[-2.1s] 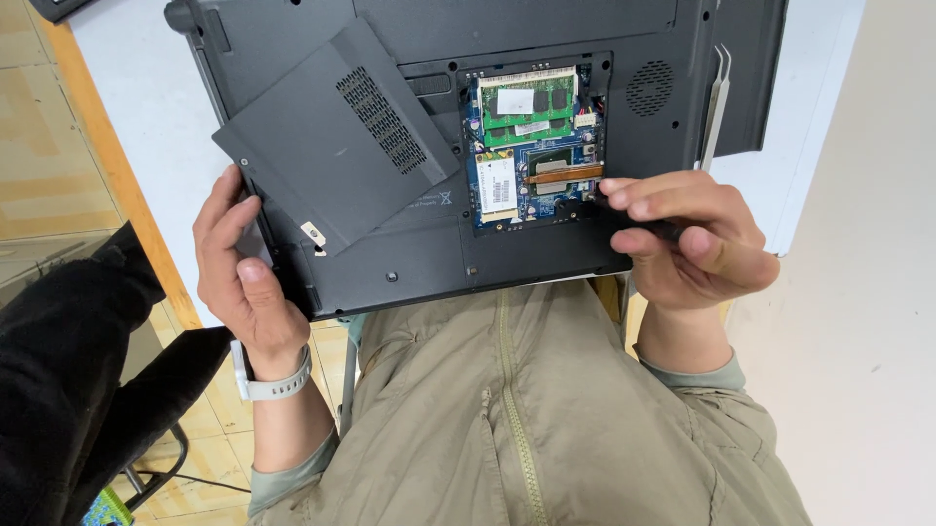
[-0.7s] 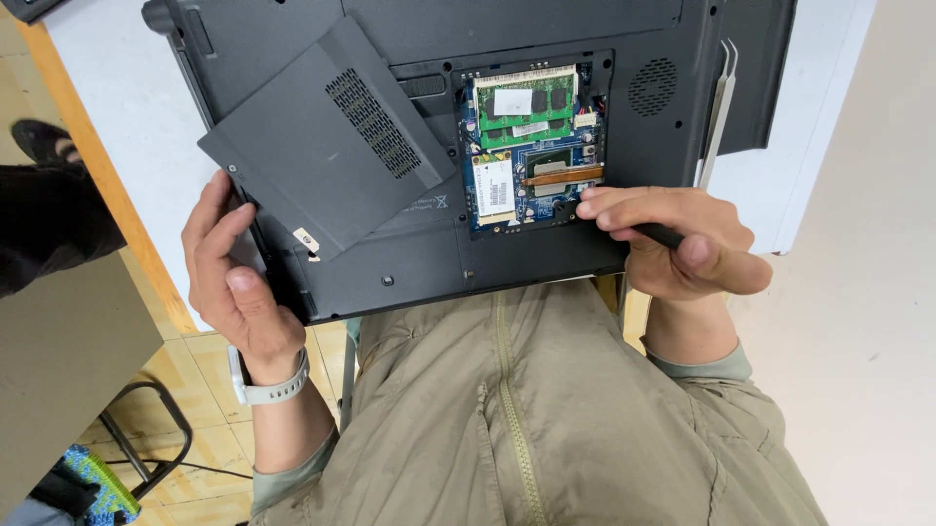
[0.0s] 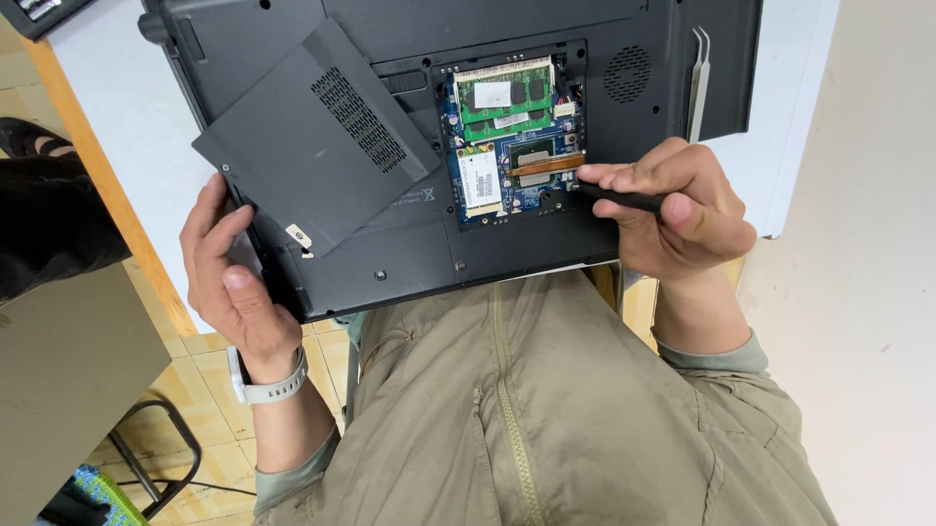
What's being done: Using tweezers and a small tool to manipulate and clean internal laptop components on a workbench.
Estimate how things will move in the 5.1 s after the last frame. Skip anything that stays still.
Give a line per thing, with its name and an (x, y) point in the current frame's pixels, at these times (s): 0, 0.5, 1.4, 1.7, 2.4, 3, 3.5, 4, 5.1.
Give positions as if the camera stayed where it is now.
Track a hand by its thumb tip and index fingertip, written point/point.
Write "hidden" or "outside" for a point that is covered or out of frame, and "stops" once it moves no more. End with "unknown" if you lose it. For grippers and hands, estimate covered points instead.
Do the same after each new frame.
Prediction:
black precision screwdriver: (632, 199) (643, 207) (646, 210) (640, 203) (712, 192) (869, 161) (868, 186) (842, 129) (832, 73)
black screwdriver bit case: (41, 13) (41, 13) (41, 13) (41, 13) (41, 13) (41, 13) (41, 13) (41, 13) outside
small silver screwdriver bit: (572, 187) hidden hidden (576, 188) (596, 198) outside hidden hidden hidden
left hand: (228, 276)/(249, 211) (231, 273)/(251, 212) (232, 271)/(250, 210) (232, 271)/(250, 211) (316, 264)/(285, 216) outside/(552, 12) outside outside outside
right hand: (668, 207)/(627, 185) (625, 197)/(684, 212) (633, 182)/(679, 208) (673, 207)/(625, 190) (772, 178)/(697, 189) (857, 159)/outside (873, 169)/outside (819, 117)/outside (836, 50)/(920, 64)

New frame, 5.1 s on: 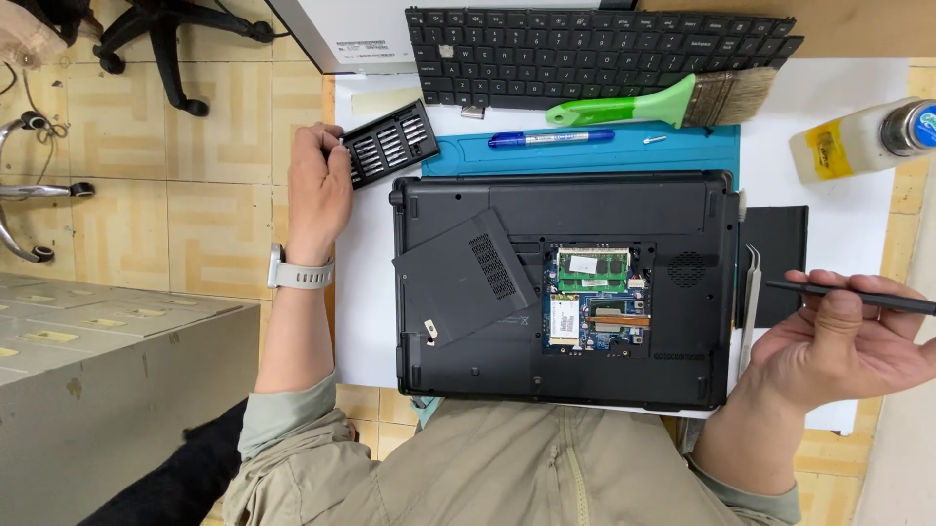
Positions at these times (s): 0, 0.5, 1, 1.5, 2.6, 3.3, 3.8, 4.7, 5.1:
black precision screwdriver: (851, 295) (856, 288) (787, 371) (700, 390) (721, 366) (692, 354) (680, 352) (675, 359) hidden
black screwdriver bit case: (380, 146) (397, 149) (422, 193) (422, 193) (422, 193) (422, 193) (422, 193) hidden hidden
small silver screwdriver bit: hidden hidden (521, 255) (606, 370) (654, 343) (639, 337) (635, 336) hidden hidden
left hand: (330, 148)/(338, 150) (381, 144)/(379, 143) (499, 248)/(505, 252) (587, 355)/(583, 360) (500, 355)/(491, 344) (386, 331)/(376, 315) (386, 332)/(379, 317) (377, 335)/(374, 318) (377, 334)/(379, 315)
right hand: (850, 279)/(927, 303) (845, 273)/outside (764, 363)/(900, 396) (674, 386)/(800, 416) (686, 352)/(779, 390) (661, 345)/(734, 368) (657, 352)/(716, 363) (660, 354)/(692, 363) (685, 368)/(700, 372)

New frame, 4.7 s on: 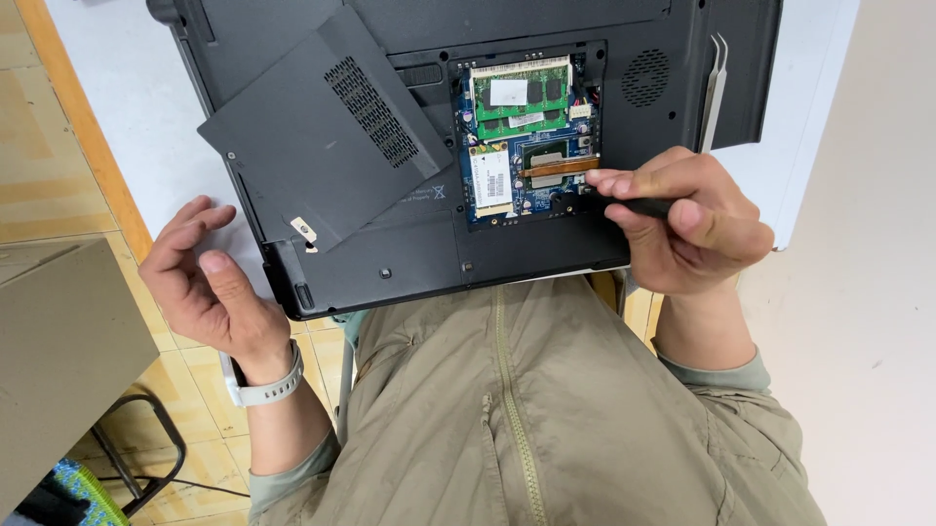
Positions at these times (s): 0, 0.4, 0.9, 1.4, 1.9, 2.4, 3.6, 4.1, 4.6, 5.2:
black precision screwdriver: (646, 206) hidden hidden hidden hidden (653, 209) (656, 192) (651, 191) (666, 194) (715, 184)
small silver screwdriver bit: hidden hidden hidden hidden hidden (584, 180) (600, 177) (599, 177) (608, 177) (618, 178)
left hand: (207, 257)/(198, 232) (205, 256)/(206, 224) (195, 255)/(205, 228) (194, 259)/(205, 233) (199, 255)/(209, 229) (203, 249)/(217, 222) (221, 245)/(229, 213) (222, 243)/(229, 214) (224, 241)/(231, 212) (216, 232)/(226, 206)
right hand: (620, 203)/(680, 207) (666, 216)/(688, 217) (773, 242)/(671, 255) (673, 176)/(624, 200) (673, 215)/(664, 215) (634, 214)/(722, 206) (636, 189)/(718, 195) (611, 195)/(721, 196) (633, 185)/(728, 194) (657, 187)/(805, 174)

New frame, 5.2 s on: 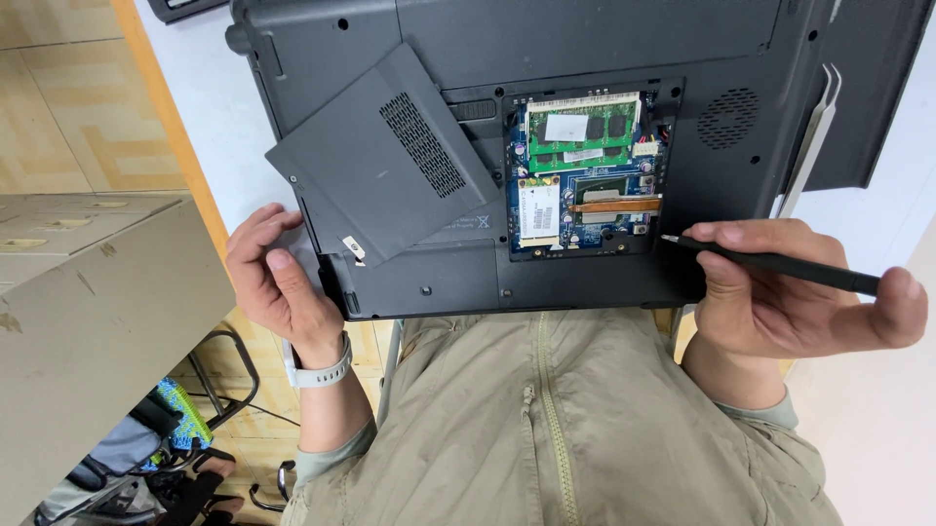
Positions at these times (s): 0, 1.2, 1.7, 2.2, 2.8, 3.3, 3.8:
black precision screwdriver: (778, 264) (773, 258) (702, 213) (634, 187) (584, 198) (586, 198) (583, 187)
small silver screwdriver bit: (668, 238) (666, 234) (589, 194) (553, 177) (547, 179) hidden hidden
right hand: (715, 245)/(884, 288) (713, 246)/(887, 272) (657, 209)/(816, 227) (602, 184)/(706, 183) (571, 200)/(625, 224) (591, 186)/(606, 201) (600, 170)/(593, 183)

